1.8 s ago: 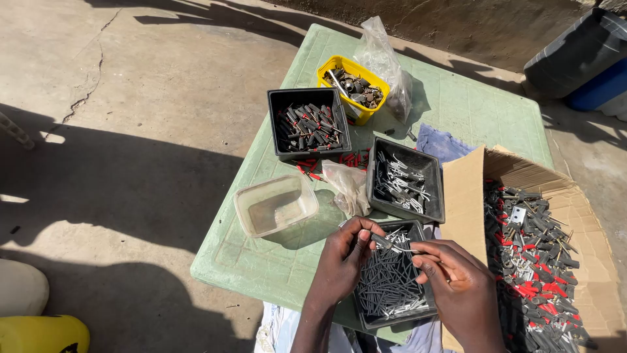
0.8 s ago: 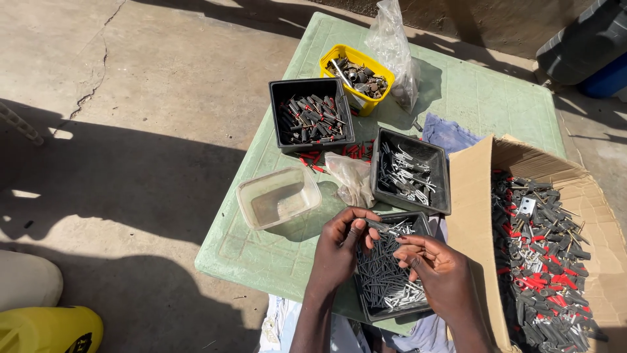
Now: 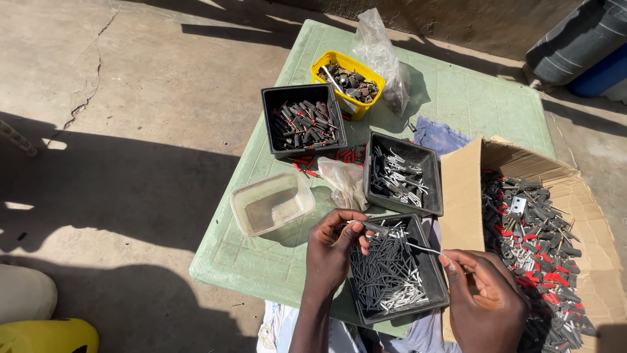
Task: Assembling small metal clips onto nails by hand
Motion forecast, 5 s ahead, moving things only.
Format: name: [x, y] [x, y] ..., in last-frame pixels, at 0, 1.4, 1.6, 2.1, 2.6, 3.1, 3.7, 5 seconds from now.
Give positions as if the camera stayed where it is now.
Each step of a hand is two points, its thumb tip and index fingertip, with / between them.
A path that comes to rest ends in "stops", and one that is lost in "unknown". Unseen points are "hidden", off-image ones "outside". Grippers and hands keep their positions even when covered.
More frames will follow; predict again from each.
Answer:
black sleeve clip: [374, 227] [389, 249] [392, 250] [397, 248] [400, 246] hidden hidden hidden
thin silver nail: [424, 249] [406, 262] [407, 262] hidden hidden hidden hidden hidden
left hand: [360, 221]/[365, 219] [376, 237]/[383, 236] [379, 238]/[386, 237] [386, 239]/[396, 240] [389, 240]/[397, 238] [389, 160]/[384, 166] [363, 209]/[371, 220] [396, 239]/[403, 242]
right hand: [448, 256]/[445, 257] [413, 268]/[410, 260] [411, 261]/[411, 260] [413, 253]/[412, 248] [412, 252]/[409, 245] [421, 266]/[412, 262] [380, 283]/[384, 253] [405, 259]/[402, 243]

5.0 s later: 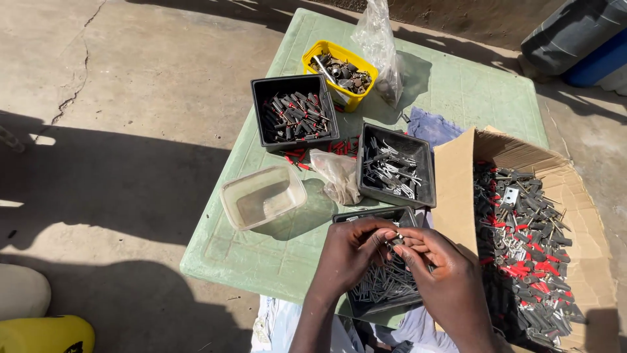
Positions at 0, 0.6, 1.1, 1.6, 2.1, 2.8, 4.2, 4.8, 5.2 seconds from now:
black sleeve clip: [396, 240] hidden hidden hidden [391, 233] [395, 237] [395, 241] [393, 234] [382, 226]
left hand: [392, 230]/[399, 233] [360, 213]/[364, 218] [358, 209]/[363, 217] [362, 214]/[367, 217] [384, 229]/[387, 226] [388, 233]/[389, 227] [390, 231]/[390, 227] [385, 233]/[383, 229] [376, 225]/[373, 223]
right hand: [401, 250]/[398, 234] [391, 264]/[393, 235] [412, 247]/[404, 236] [404, 253]/[395, 244] [414, 244]/[401, 247] [412, 247]/[404, 241] [409, 252]/[405, 240] [420, 238]/[409, 230] [406, 269]/[407, 268]

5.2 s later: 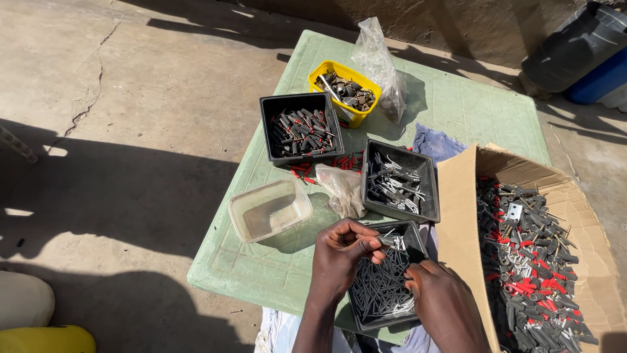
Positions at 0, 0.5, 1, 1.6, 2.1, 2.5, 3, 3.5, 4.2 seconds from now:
black sleeve clip: [384, 240] [382, 241] [392, 249] [392, 247] [394, 251] [387, 244] [390, 245] [391, 248] [399, 250]
left hand: [379, 239]/[375, 237] [375, 238]/[374, 234] [384, 245]/[382, 243] [381, 242]/[381, 240] [383, 247]/[383, 246] [378, 243]/[377, 240] [381, 243]/[378, 239] [382, 245]/[381, 242] [389, 246]/[389, 243]
right hand: [409, 284]/[410, 283] [419, 280]/[417, 269] [431, 273]/[416, 259] [424, 269]/[417, 257] [449, 255]/[444, 241] [425, 274]/[423, 280] [441, 270]/[424, 253] [442, 263]/[429, 253] [433, 261]/[425, 256]

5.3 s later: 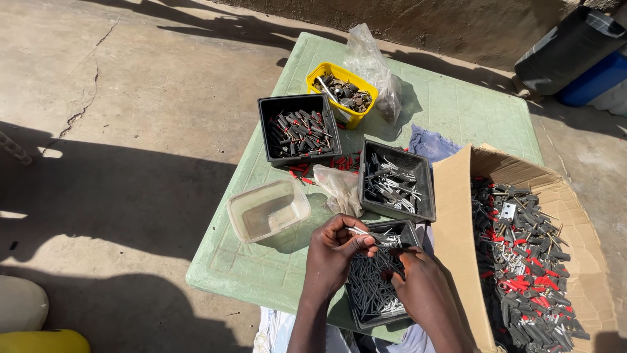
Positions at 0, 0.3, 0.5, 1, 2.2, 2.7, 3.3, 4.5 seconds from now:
black sleeve clip: [378, 238] [371, 234] [370, 234] [370, 235] [376, 238] [380, 244] [385, 249] [381, 231]
thin silver nail: [357, 231] [348, 228] [346, 229] [347, 229] [354, 232] [361, 237] [367, 239] [361, 228]
left hand: [372, 235]/[367, 233] [364, 233]/[357, 230] [363, 233]/[356, 230] [362, 233]/[357, 230] [370, 237]/[364, 235] [372, 241]/[370, 238] [379, 245]/[377, 241] [373, 229]/[371, 226]
right hand: [388, 275]/[394, 252] [401, 270]/[395, 265] [405, 279]/[399, 277] [387, 266]/[399, 255] [412, 263]/[402, 258] [423, 252]/[412, 251] [404, 257]/[405, 254] [400, 272]/[389, 257]

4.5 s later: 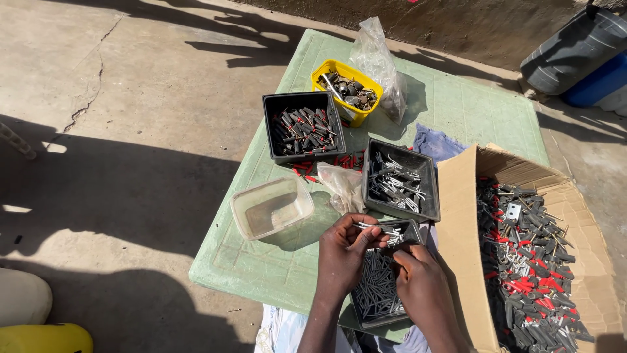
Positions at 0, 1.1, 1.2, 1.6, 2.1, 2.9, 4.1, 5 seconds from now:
black sleeve clip: [386, 229] [399, 245] [399, 246] [403, 250] [408, 249] [410, 247] [416, 244] [421, 252]
thin silver nail: [365, 227] [378, 236] [379, 237] [381, 239] [387, 241] [390, 243] [390, 241] hidden
left hand: [378, 228]/[376, 224] [388, 240]/[388, 238] [389, 242]/[387, 240] [391, 244]/[392, 243] [398, 246]/[399, 245] [399, 246]/[399, 241] [407, 246]/[405, 238] [418, 256]/[412, 257]
right hand: [403, 271]/[393, 256] [435, 259]/[430, 252] [433, 261]/[427, 255] [427, 258]/[429, 253] [419, 256]/[418, 259] [437, 253]/[438, 259] [425, 258]/[442, 244] [436, 248]/[428, 246]

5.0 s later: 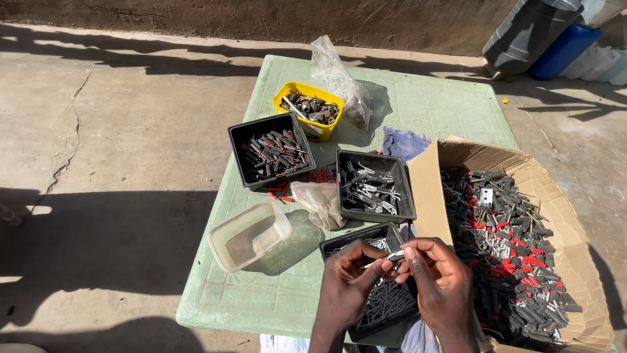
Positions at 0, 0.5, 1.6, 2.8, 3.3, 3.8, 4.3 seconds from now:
black sleeve clip: [395, 256] [393, 252] [400, 255] [409, 262] [407, 274] [403, 268] [405, 284]
left hand: [391, 261]/[386, 263] [388, 255]/[383, 256] [399, 264]/[395, 259] [402, 270]/[399, 267] [403, 276]/[400, 278] [389, 281]/[400, 273] [399, 281]/[399, 289]
right hand: [409, 250]/[402, 248] [398, 258]/[404, 250] [412, 259]/[416, 257] [418, 268]/[419, 253] [415, 277]/[404, 263] [412, 270]/[402, 264] [416, 289]/[405, 275]

